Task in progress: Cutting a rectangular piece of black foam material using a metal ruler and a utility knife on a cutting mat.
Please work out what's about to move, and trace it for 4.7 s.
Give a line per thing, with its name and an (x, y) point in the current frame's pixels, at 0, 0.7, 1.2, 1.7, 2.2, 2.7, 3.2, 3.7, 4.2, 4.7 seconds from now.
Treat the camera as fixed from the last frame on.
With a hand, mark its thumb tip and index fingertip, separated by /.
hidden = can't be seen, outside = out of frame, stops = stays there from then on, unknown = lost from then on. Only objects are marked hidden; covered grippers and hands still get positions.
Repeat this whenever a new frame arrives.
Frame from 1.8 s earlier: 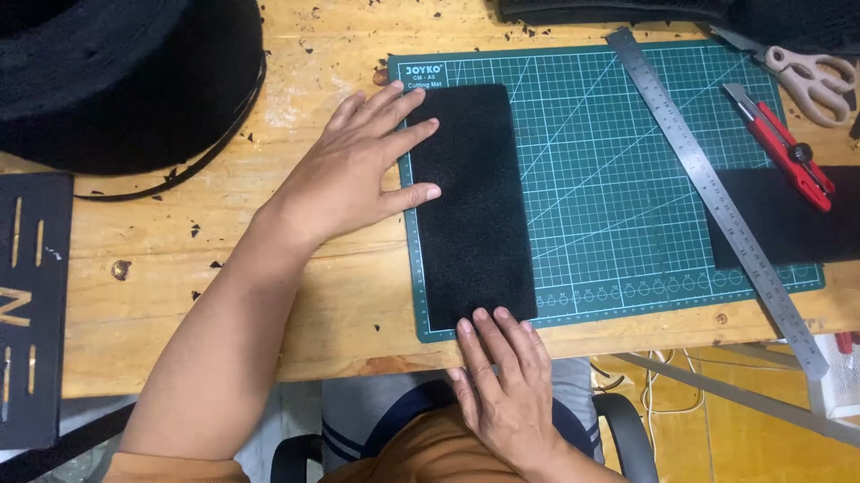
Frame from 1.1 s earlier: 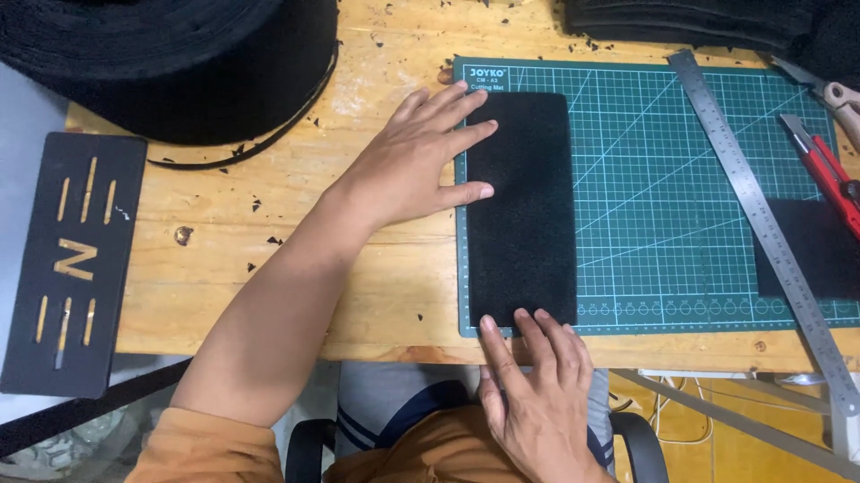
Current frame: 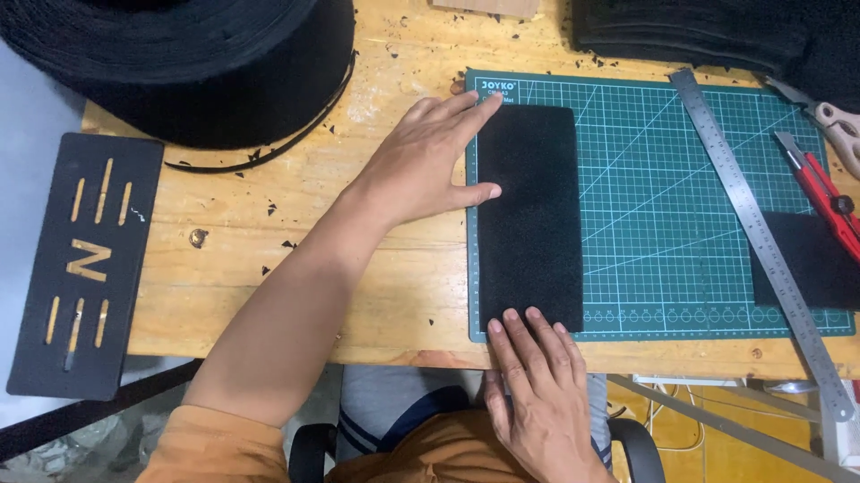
left hand: (496, 194)/(498, 97) (495, 192)/(496, 128) (496, 193)/(494, 128) (496, 192)/(494, 127) (496, 192)/(495, 127) (496, 192)/(495, 126) (496, 192)/(495, 126) (497, 192)/(494, 122) (499, 194)/(494, 96) (497, 193)/(497, 122)

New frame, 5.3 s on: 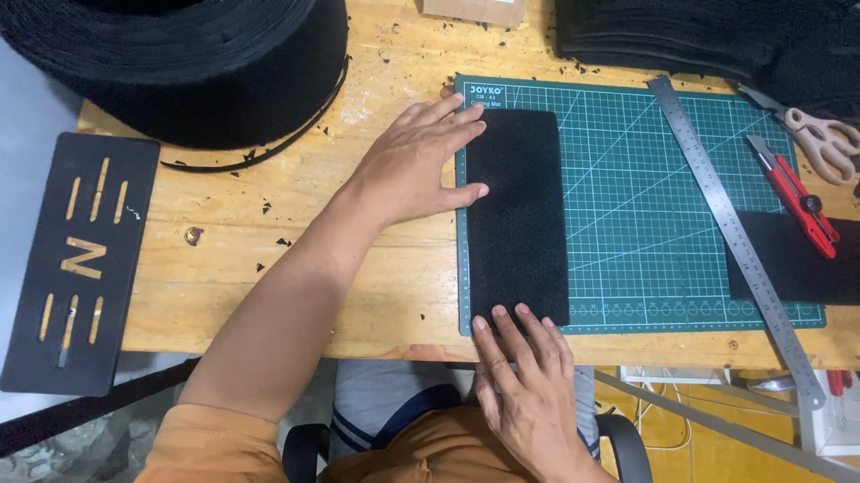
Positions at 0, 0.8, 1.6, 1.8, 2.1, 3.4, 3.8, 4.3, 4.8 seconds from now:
left hand: (486, 191)/(485, 124) (487, 192)/(485, 125) (488, 190)/(486, 122) (486, 191)/(485, 123) (486, 191)/(485, 123) (487, 190)/(485, 124) (486, 196)/(482, 91) (486, 192)/(486, 124) (486, 193)/(485, 122)
right hand: (483, 364)/(476, 323) (484, 364)/(476, 322) (484, 368)/(475, 323) (482, 365)/(476, 321) (477, 362)/(479, 317) (471, 324)/(473, 282) stops

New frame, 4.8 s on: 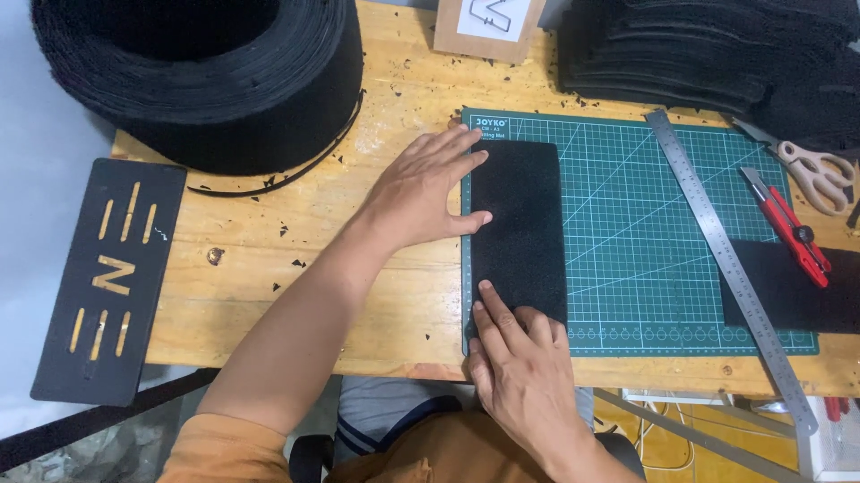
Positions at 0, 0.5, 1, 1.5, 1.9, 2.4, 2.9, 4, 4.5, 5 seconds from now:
left hand: (488, 220)/(488, 153) (490, 219)/(487, 152) (488, 219)/(488, 151) (489, 196)/(484, 152) (494, 178)/(483, 167) (545, 217)/(517, 157) (543, 221)/(514, 155) (551, 216)/(522, 152) (551, 219)/(534, 158) (553, 218)/(532, 157)
right hand: (474, 343)/(476, 305) (472, 344)/(476, 306) (473, 344)/(477, 304) (474, 343)/(476, 305) (475, 346)/(478, 305) (478, 345)/(480, 305) (480, 344)/(484, 305) (477, 346)/(481, 304) (479, 361)/(482, 324) (486, 380)/(485, 341)

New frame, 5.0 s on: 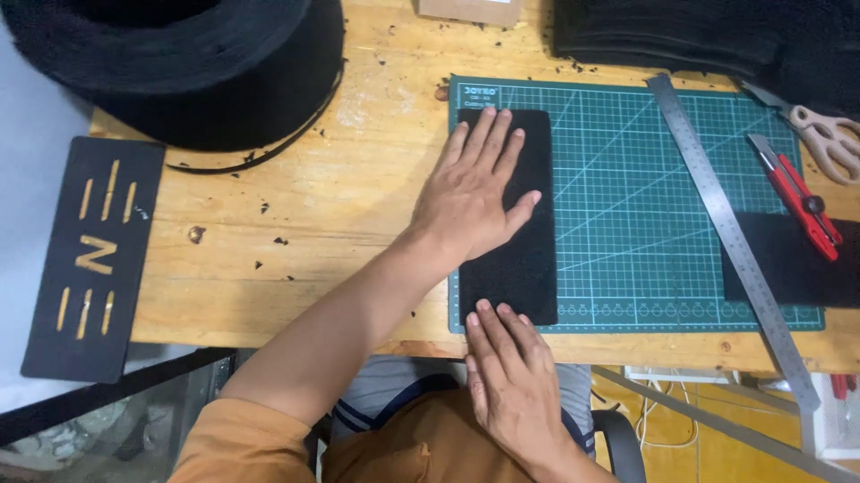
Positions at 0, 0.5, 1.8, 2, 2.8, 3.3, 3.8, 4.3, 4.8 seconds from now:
metal ruler: (734, 239) (734, 239) (734, 239) (734, 239) (734, 239) (725, 242) (716, 239) (589, 243) (542, 235)
left hand: (540, 191)/(520, 127) (549, 202)/(522, 129) (550, 203)/(538, 138) (549, 203)/(537, 139) (550, 205)/(536, 140) (548, 205)/(536, 139) (551, 204)/(537, 139) (552, 203)/(539, 138) (548, 205)/(530, 142)
right hand: (470, 358)/(469, 318) (466, 359)/(473, 316) (471, 365)/(523, 299) (481, 370)/(524, 307) (737, 332)/(780, 303) (742, 360)/(761, 324) (720, 367)/(747, 319) (618, 388)/(613, 325) (560, 361)/(566, 301)

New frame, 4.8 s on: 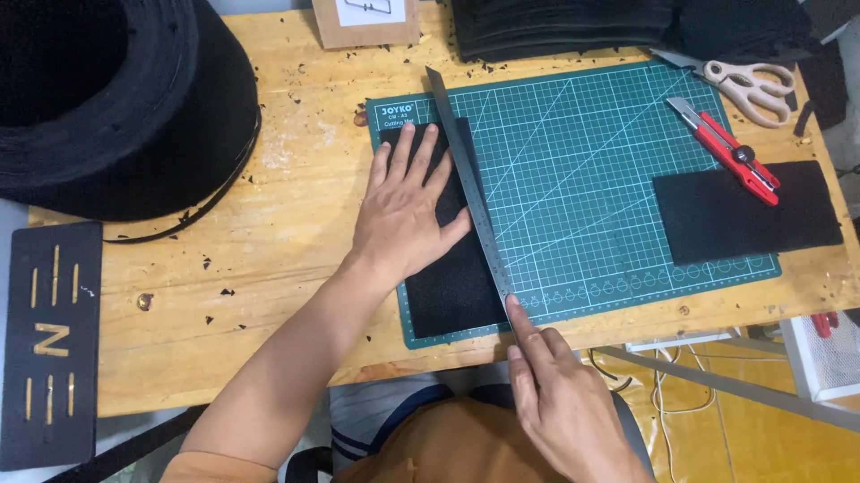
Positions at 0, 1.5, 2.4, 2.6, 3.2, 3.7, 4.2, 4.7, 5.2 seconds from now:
metal ruler: (484, 235) (471, 250) (473, 252) (474, 253) (473, 251) (472, 248) (462, 249) stops
right hand: (513, 357)/(510, 296) (504, 385)/(506, 336) (508, 355)/(511, 325) (501, 336)/(494, 303) (498, 332)/(492, 302) (496, 336)/(489, 302) (469, 360)/(439, 323) (478, 346)/(443, 322) (477, 345)/(448, 317)

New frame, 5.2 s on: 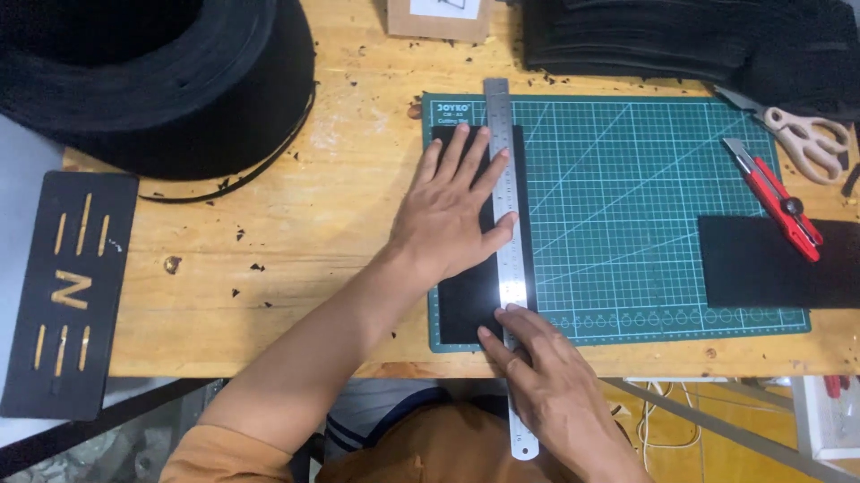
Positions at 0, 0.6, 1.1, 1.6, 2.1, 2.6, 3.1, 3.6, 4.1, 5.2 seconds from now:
left hand: (518, 212)/(506, 148) (520, 214)/(509, 149) (523, 213)/(510, 149) (527, 213)/(510, 152) (523, 214)/(510, 151) (524, 214)/(508, 150) (525, 217)/(515, 156) (522, 238)/(511, 172) (521, 258)/(513, 175) (519, 259)/(513, 177)
right hand: (506, 361)/(484, 329) (518, 385)/(505, 352) (538, 415)/(531, 391) (540, 406)/(538, 379) (521, 326)/(522, 284) (516, 329)/(514, 283) (515, 330)/(512, 285) (516, 329)/(511, 286) (516, 330)/(508, 284) (502, 318)/(500, 290)

